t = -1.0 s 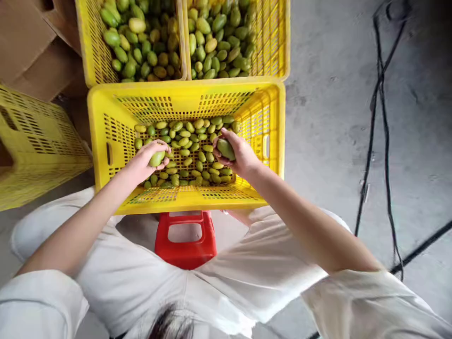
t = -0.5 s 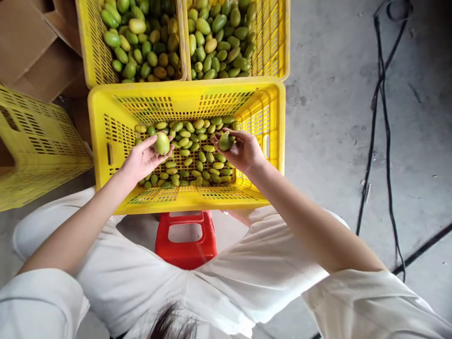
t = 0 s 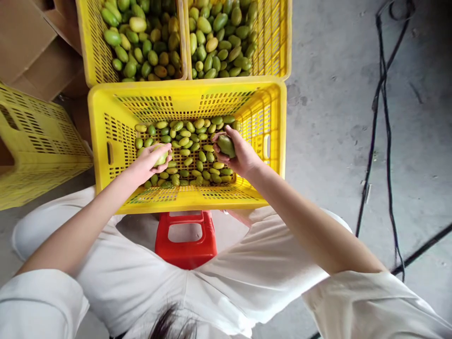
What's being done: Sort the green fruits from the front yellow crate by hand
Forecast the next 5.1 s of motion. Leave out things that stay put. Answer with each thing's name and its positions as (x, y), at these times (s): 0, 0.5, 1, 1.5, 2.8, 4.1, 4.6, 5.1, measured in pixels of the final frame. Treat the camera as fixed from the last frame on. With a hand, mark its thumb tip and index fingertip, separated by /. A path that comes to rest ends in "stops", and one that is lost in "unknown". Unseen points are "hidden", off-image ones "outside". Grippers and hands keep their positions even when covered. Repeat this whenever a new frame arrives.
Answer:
light green mango: (160, 156) (152, 144) (156, 146) (156, 148) (160, 149) (150, 147) (155, 142) (152, 149)
left hand: (176, 142)/(168, 152) (160, 129)/(155, 133) (155, 128)/(163, 137) (172, 152)/(168, 147) (164, 138)/(167, 138) (166, 132)/(155, 142) (155, 124)/(157, 133) (158, 124)/(157, 141)
right hand: (219, 122)/(215, 138) (221, 127)/(230, 129) (228, 120)/(226, 132) (212, 139)/(224, 139) (222, 121)/(220, 130) (211, 136)/(220, 142) (223, 125)/(225, 128) (225, 119)/(224, 137)

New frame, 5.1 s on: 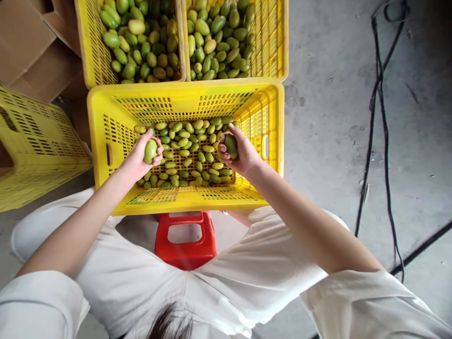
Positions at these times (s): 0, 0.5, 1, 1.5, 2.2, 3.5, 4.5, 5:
light green mango: (150, 151) (149, 154) (162, 151) (153, 147) (157, 153) (160, 150) (154, 146) (157, 150)
dark green mango: (231, 146) (230, 145) (226, 138) (225, 146) (229, 147) (227, 142) (214, 145) (222, 150)
left hand: (157, 125)/(156, 142) (164, 136)/(150, 140) (161, 138)/(164, 138) (168, 142)/(161, 142) (171, 148)/(162, 145) (156, 134)/(165, 142) (159, 133)/(157, 138) (158, 133)/(163, 139)
right hand: (224, 120)/(222, 138) (218, 128)/(227, 133) (225, 122)/(223, 127) (210, 137)/(219, 135) (216, 130)/(225, 134) (223, 124)/(222, 133) (211, 133)/(212, 135) (212, 129)/(212, 145)

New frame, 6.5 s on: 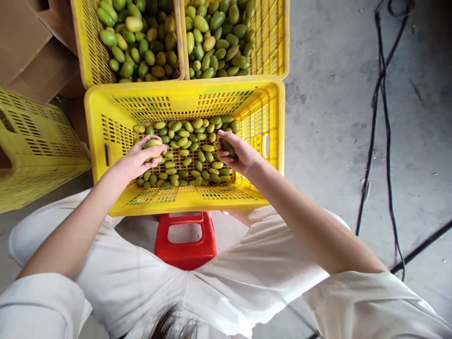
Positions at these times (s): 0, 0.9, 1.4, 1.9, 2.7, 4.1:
light green mango: (153, 148) (150, 152) (151, 134) (151, 151) (146, 154) hidden
dark green mango: (229, 148) (223, 149) (230, 135) (215, 153) (220, 163) hidden
left hand: (167, 148)/(158, 143) (159, 140)/(154, 141) (149, 127)/(153, 124) (158, 140)/(153, 141) (152, 138)/(150, 145) (138, 125)/(148, 126)
right hand: (215, 130)/(222, 137) (213, 135)/(219, 139) (229, 116)/(235, 120) (204, 150)/(206, 146) (216, 155)/(217, 155) (206, 182)/(209, 178)

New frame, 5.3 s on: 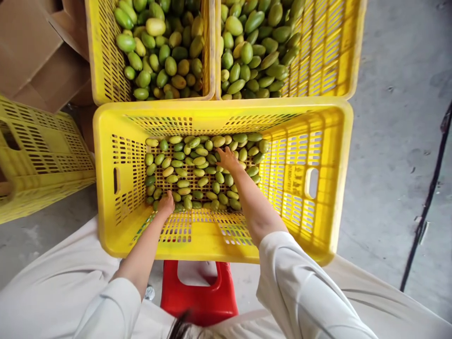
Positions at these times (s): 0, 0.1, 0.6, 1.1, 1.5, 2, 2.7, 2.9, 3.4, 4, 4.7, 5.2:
pale yellow mango: hidden hidden hidden hidden hidden (182, 177) (181, 207) (182, 206) (164, 204) (165, 207) (182, 203) (170, 202)
dark green mango: hidden hidden hidden hidden hidden (232, 184) (253, 222) (252, 204) (266, 212) (261, 210) (249, 198) (265, 204)
left hand: (174, 203)/(171, 194) (174, 203)/(171, 195) (179, 205)/(176, 199) (177, 202)/(174, 196) (177, 191)/(174, 185) (186, 185)/(182, 171) (189, 186)/(193, 206) (178, 188)/(188, 198) (178, 183)/(177, 195) (187, 195)/(177, 192) (193, 187)/(186, 189) (179, 172)/(184, 190)
right hand: (217, 163)/(215, 150) (218, 165)/(216, 153) (223, 177)/(224, 169) (226, 192)/(227, 186) (231, 189)/(234, 182) (235, 183)/(225, 172) (241, 202)/(242, 206) (250, 180)/(243, 190) (253, 194)/(255, 192) (247, 188)/(251, 185) (246, 190)/(246, 180) (254, 178)/(252, 186)

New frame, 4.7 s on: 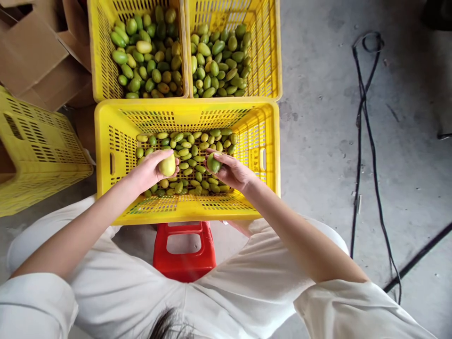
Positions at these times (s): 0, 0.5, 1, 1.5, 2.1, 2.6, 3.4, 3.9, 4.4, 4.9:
pale yellow mango: (167, 165) (158, 167) (164, 170) (162, 167) (170, 177) (173, 177) (167, 169) (172, 165) (169, 168) (174, 161)
dark green mango: (214, 163) (224, 166) (227, 165) (224, 158) (211, 176) (214, 175) (220, 168) (213, 162) (222, 165) (212, 159)
left hand: (174, 153)/(169, 155) (165, 146)/(169, 156) (179, 160)/(171, 159) (161, 155)/(167, 153) (172, 168)/(177, 169) (186, 172)/(177, 167) (184, 165)/(176, 161) (170, 154)/(177, 154) (183, 162)/(177, 158) (170, 154)/(177, 151)
right hand: (211, 156)/(212, 151) (216, 148)/(216, 155) (213, 158)/(218, 154) (223, 146)/(222, 147) (207, 166)/(204, 164) (201, 171)/(207, 167) (208, 161)/(215, 157) (215, 151)/(209, 149) (212, 152)/(218, 153) (215, 151)/(210, 148)

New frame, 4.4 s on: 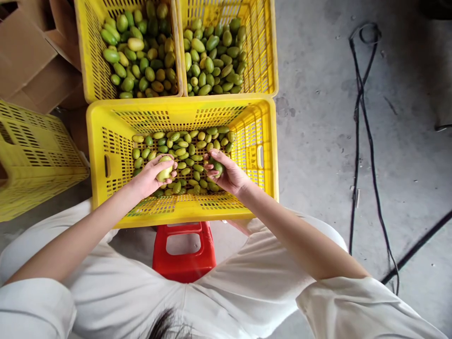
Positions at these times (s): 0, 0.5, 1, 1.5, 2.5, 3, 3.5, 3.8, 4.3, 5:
pale yellow mango: (164, 169) (169, 162) (162, 169) (164, 169) (160, 166) (171, 166) (168, 169) (174, 169) (172, 166) (161, 168)
dark green mango: (218, 165) (208, 159) (219, 166) (208, 161) (212, 167) (209, 165) (213, 163) (211, 160) (211, 163) (218, 166)
left hand: (178, 164)/(172, 159) (165, 155)/(171, 152) (168, 153)/(169, 157) (172, 157)/(167, 156) (176, 160)/(170, 161) (173, 157)/(172, 158) (169, 157)/(173, 157) (179, 168)/(177, 157) (173, 158)/(179, 155) (172, 161)/(169, 163)
right hand: (208, 152)/(213, 153) (210, 151)/(205, 148) (212, 148)/(214, 153) (206, 150)/(204, 154) (210, 154)/(211, 154) (212, 155)/(207, 152) (208, 149)/(206, 154) (213, 152)/(208, 148) (206, 158)/(204, 151) (211, 154)/(212, 155)

